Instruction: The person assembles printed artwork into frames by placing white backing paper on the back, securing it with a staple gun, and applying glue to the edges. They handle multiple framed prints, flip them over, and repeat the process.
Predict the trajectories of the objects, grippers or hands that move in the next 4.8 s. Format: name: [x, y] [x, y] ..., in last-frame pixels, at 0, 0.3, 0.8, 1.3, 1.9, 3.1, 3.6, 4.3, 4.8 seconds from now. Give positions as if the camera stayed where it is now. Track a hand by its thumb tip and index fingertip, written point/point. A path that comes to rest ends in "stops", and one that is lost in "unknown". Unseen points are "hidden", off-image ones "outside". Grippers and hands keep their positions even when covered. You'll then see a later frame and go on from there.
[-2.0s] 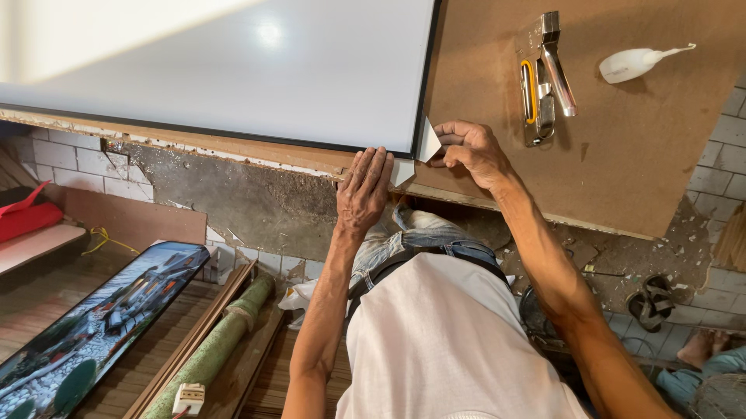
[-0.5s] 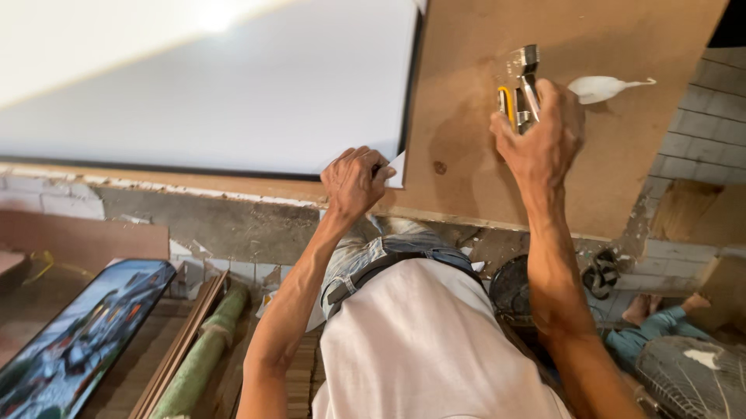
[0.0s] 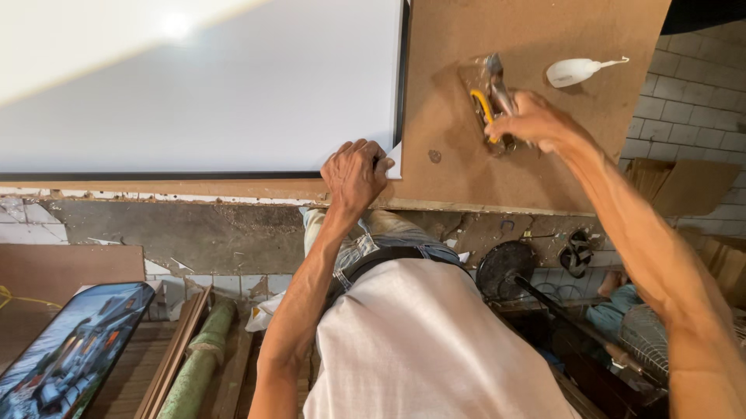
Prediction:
metal staple gun with yellow grip: [492, 102] [448, 185] [444, 192] [444, 193] [480, 132] [498, 118] stops
framed red and teal forest print with white backing: [204, 87] [204, 87] [204, 87] [204, 87] [204, 87] [267, 137] [429, 276] [410, 344] [390, 402]
white paper corner protector: [393, 163] [394, 163] [395, 161] [397, 160] [395, 160] [369, 220] [537, 291] [467, 357] outside
left hand: [388, 161]/[378, 163] [394, 159]/[384, 160] [401, 160]/[390, 161] [400, 162]/[390, 163] [398, 155]/[386, 157] outside unknown
right hand: [486, 136]/[491, 111] [468, 218]/[470, 190] [458, 220]/[464, 198] [460, 213]/[463, 196] [483, 162]/[497, 151] [251, 192]/[246, 184] [345, 269]/[371, 240] outside outside

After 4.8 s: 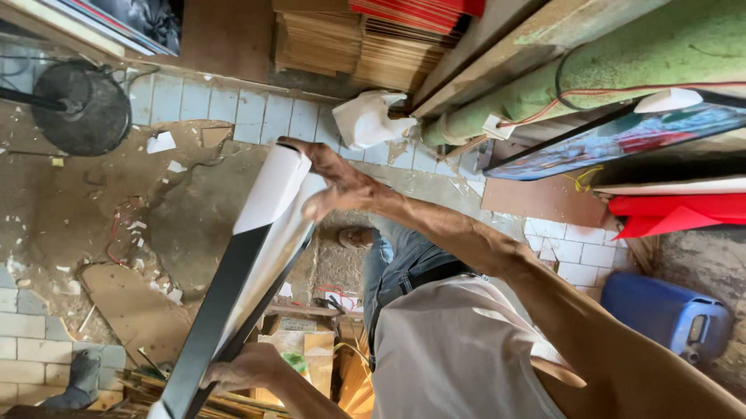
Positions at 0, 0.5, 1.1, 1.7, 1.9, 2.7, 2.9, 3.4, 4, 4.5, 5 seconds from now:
framed red and teal forest print with white backing: [242, 279] [376, 202] [423, 192] [479, 171] [539, 186] [627, 161] [619, 151] [589, 144] stops
white paper corner protector: [273, 186] [365, 117] [388, 143] [502, 162] [571, 165] [630, 156] [639, 133] [629, 113] stops
left hand: [242, 346]/[230, 367] [399, 262]/[384, 253] [487, 235]/[458, 210] [464, 261]/[445, 238] [407, 278]/[391, 272] [470, 271]/[458, 269] [464, 278]/[453, 278] [442, 288]/[433, 280] outside outside outside
right hand: [321, 184]/[280, 145] [377, 55]/[361, 65] [376, 119]/[381, 88] [546, 197]/[543, 185] [630, 194]/[622, 185] [673, 158]/[666, 142] [678, 143]/[673, 123] [533, 178]/[527, 165] outside outside unknown

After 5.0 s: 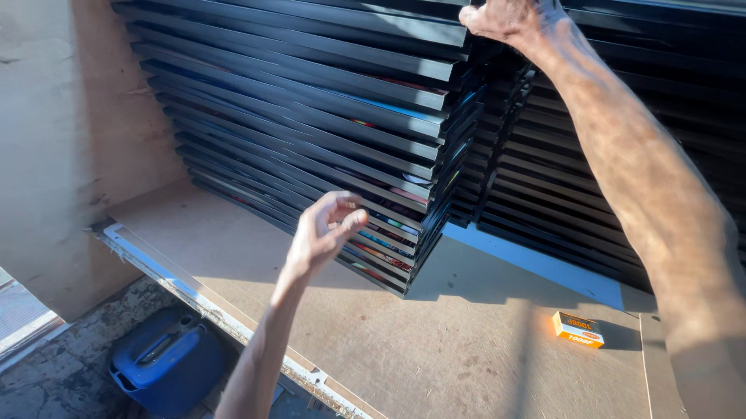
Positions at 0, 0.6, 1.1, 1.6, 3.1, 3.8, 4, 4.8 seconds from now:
framed blue tree and moon print: hidden [522, 68] [495, 210] [498, 411] outside outside outside outside
left hand: [359, 215]/[357, 201] outside [348, 229]/[357, 237] outside outside outside outside outside

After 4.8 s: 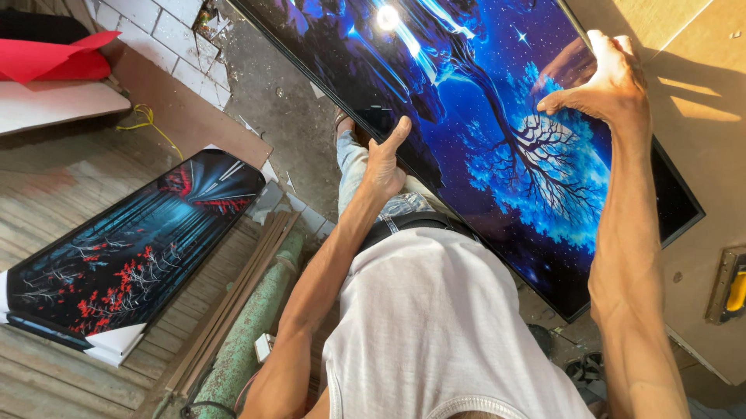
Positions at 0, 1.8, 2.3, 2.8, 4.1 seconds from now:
framed blue tree and moon print: [460, 81] [446, 73] [471, 64] [458, 22] [515, 115]
left hand: [406, 123]/[408, 112] [335, 102]/[329, 85] [319, 90]/[295, 41] [268, 33]/outside [428, 159]/[448, 112]

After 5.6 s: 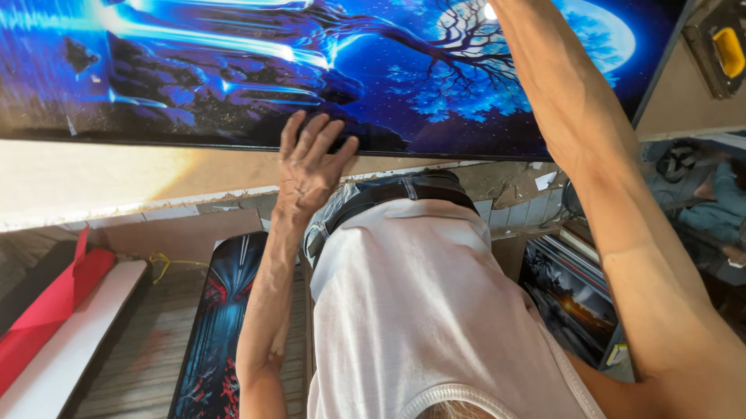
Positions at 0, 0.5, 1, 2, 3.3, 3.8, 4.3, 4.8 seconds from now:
white glue bottle: hidden hidden hidden outside outside outside outside [425, 132]
framed blue tree and moon print: [326, 58] [318, 58] [345, 45] [346, 24] [341, 34] [342, 40] [345, 59] [342, 73]
left hand: [351, 157]/[352, 142] [446, 172]/[456, 154] [448, 167]/[454, 152] [387, 153]/[385, 136] [319, 166]/[327, 156] [316, 165]/[322, 155] [339, 174]/[330, 165] [304, 171]/[294, 160]

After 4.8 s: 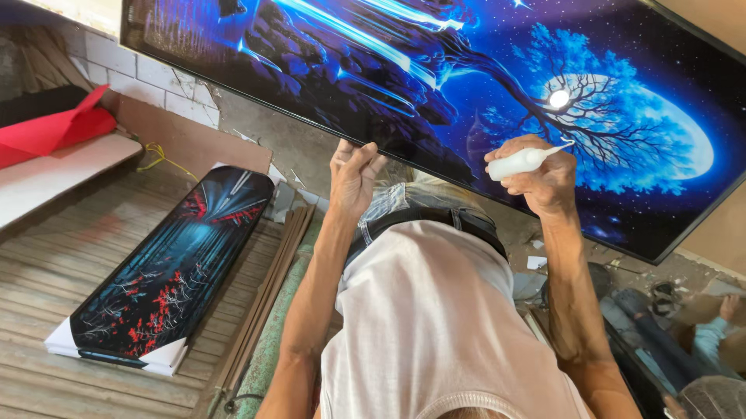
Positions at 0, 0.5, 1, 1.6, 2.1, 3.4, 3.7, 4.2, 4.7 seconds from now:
white glue bottle: [520, 162] [499, 186] [487, 161] [486, 175] [461, 176] [413, 180] [463, 184] [708, 146] outside
framed blue tree and moon print: [449, 81] [435, 91] [430, 87] [435, 88] [432, 88] [431, 84] [432, 85] [432, 80] [408, 68]
left hand: [370, 148]/[365, 135] [381, 162]/[376, 151] [373, 159]/[372, 135] [374, 159]/[366, 147] [375, 158]/[361, 156] [375, 157]/[369, 151] [374, 156]/[369, 133] [371, 158]/[369, 139] [346, 154]/[342, 151]
right hand: [507, 184]/[506, 155] [498, 205]/[491, 186] [489, 184]/[484, 168] [485, 203]/[480, 166] [459, 200]/[467, 167] [433, 192]/[432, 167] [473, 198]/[476, 173] [686, 170]/[725, 145] outside

